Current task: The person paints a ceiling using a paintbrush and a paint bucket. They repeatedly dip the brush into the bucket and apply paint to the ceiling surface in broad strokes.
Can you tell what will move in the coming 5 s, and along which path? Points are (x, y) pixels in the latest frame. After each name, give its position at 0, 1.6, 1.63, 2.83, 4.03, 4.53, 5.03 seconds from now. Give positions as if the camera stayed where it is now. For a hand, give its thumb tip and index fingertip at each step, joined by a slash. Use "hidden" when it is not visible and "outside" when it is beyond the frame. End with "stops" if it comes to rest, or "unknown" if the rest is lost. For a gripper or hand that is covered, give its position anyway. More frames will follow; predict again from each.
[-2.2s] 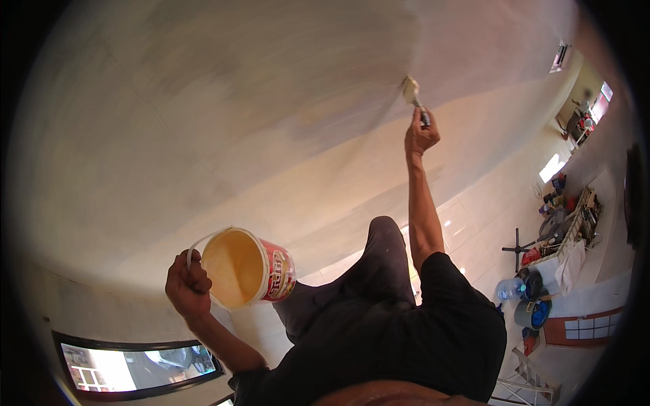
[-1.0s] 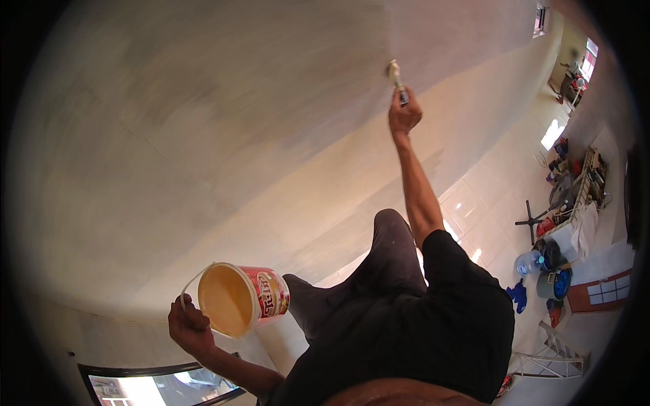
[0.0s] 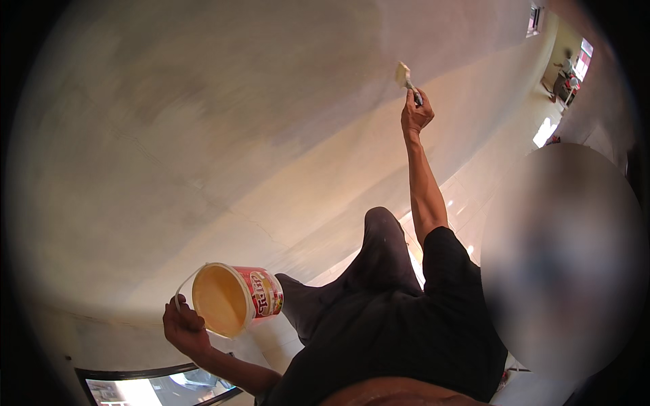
paint bucket with red label: (236, 298) (233, 318) (233, 319) (233, 314) (237, 294) stops
paintbrush: (409, 83) (255, 278) (255, 279) (253, 276) (254, 282) (247, 269) (248, 261)
left hand: (162, 304)/(177, 297) (194, 267)/(221, 274) (195, 267)/(222, 274) (195, 268)/(223, 277) (201, 261)/(222, 268) stops
right hand: (410, 90)/(414, 89) (262, 276)/(255, 271) (263, 276)/(255, 271) (261, 282)/(256, 273) (259, 280)/(257, 271) (264, 274)/(256, 266) (261, 268)/(256, 258)

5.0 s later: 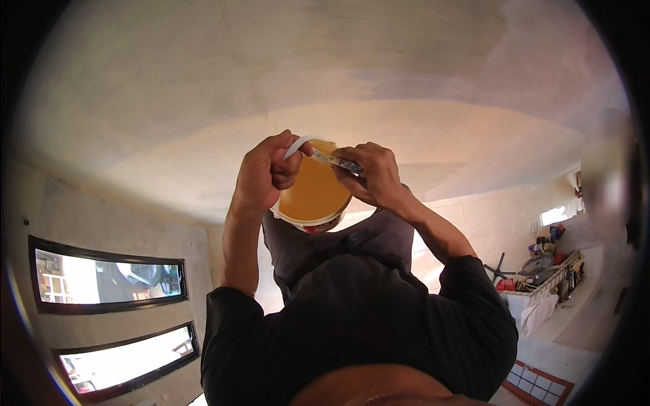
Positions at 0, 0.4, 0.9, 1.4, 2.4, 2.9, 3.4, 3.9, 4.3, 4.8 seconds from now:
paint bucket with red label: (313, 189) (312, 183) (304, 178) (283, 191) (283, 197) (281, 200) (283, 199) (277, 200) (264, 192) (295, 223)
paintbrush: (327, 158) (356, 172) (397, 101) (425, 100) (468, 99) (468, 102) (406, 92) (359, 96) (330, 155) (321, 190)
left hand: (282, 130)/(305, 151) (269, 124)/(293, 146) (232, 127)/(263, 144) (190, 151)/(222, 159) (180, 155)/(213, 160) (173, 156)/(206, 156) (178, 157)/(214, 159) (174, 150)/(211, 154) (207, 146)/(247, 159) (272, 133)/(309, 163)
right hand: (339, 172)/(338, 159) (387, 173)/(382, 162) (410, 113)/(410, 107) (420, 112)/(428, 111) (462, 108)/(467, 107) (473, 112)/(475, 110) (399, 107)/(408, 103) (365, 103)/(365, 97) (360, 149)/(354, 138) (328, 189)/(330, 183)

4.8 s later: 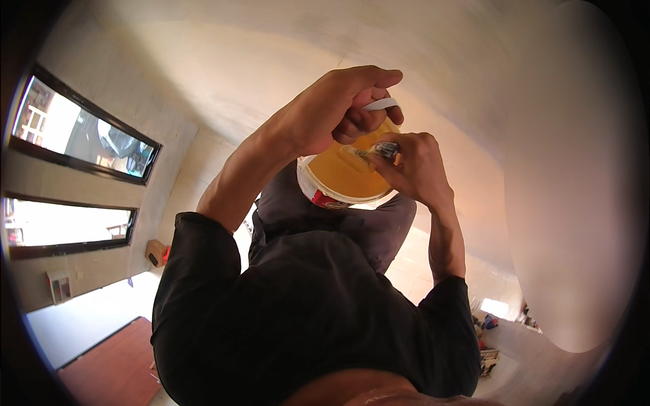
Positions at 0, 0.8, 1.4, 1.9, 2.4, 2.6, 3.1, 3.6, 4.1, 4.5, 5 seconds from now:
paint bucket with red label: (343, 171) (381, 159) (393, 155) (387, 155) (384, 150) (386, 146) (384, 151) (387, 149) (391, 160) (378, 137) (314, 134)
paintbrush: (370, 154) (386, 136) (387, 128) (376, 142) (397, 127) (396, 128) (387, 141) (379, 155) (422, 148) (491, 161) (492, 165)
left hand: (392, 67)/(396, 121) (390, 65)/(399, 121) (376, 50)/(390, 109) (371, 49)/(390, 105) (379, 74)/(388, 115) (381, 87)/(389, 110) (381, 89)/(389, 108) (385, 90)/(391, 111) (386, 91)/(392, 111) (348, 63)/(357, 79) (256, 39)/(270, 49)
right hand: (378, 157)/(382, 154) (394, 152)/(397, 142) (394, 154)/(400, 134) (386, 150)/(388, 140) (396, 151)/(404, 137) (397, 152)/(406, 140) (395, 155)/(397, 142) (395, 162)/(395, 150) (430, 165)/(433, 152) (492, 183)/(496, 175) (487, 174)/(491, 174)

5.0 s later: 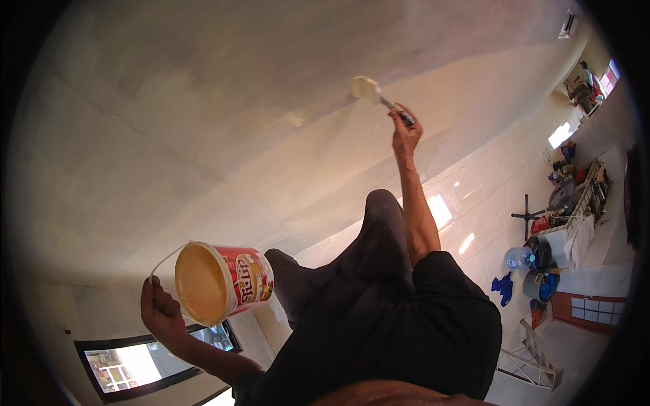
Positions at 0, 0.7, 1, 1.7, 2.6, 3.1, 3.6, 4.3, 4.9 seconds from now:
paintbrush: (383, 100) (253, 174) (389, 95) (313, 151) (255, 176) (388, 108) (356, 119) (379, 119) (378, 107)
left hand: (141, 285)/(151, 280) (150, 295)/(159, 289) (149, 296)/(157, 291) (147, 296)/(155, 292) (152, 299)/(160, 293) (151, 293)/(160, 289) stops
right hand: (389, 112)/(392, 106) (266, 183)/(265, 171) (398, 106)/(401, 100) (331, 159)/(332, 149) (270, 185)/(268, 174) (383, 123)/(388, 120) (363, 130)/(366, 124) (391, 126)/(391, 119) (381, 118)/(385, 112)

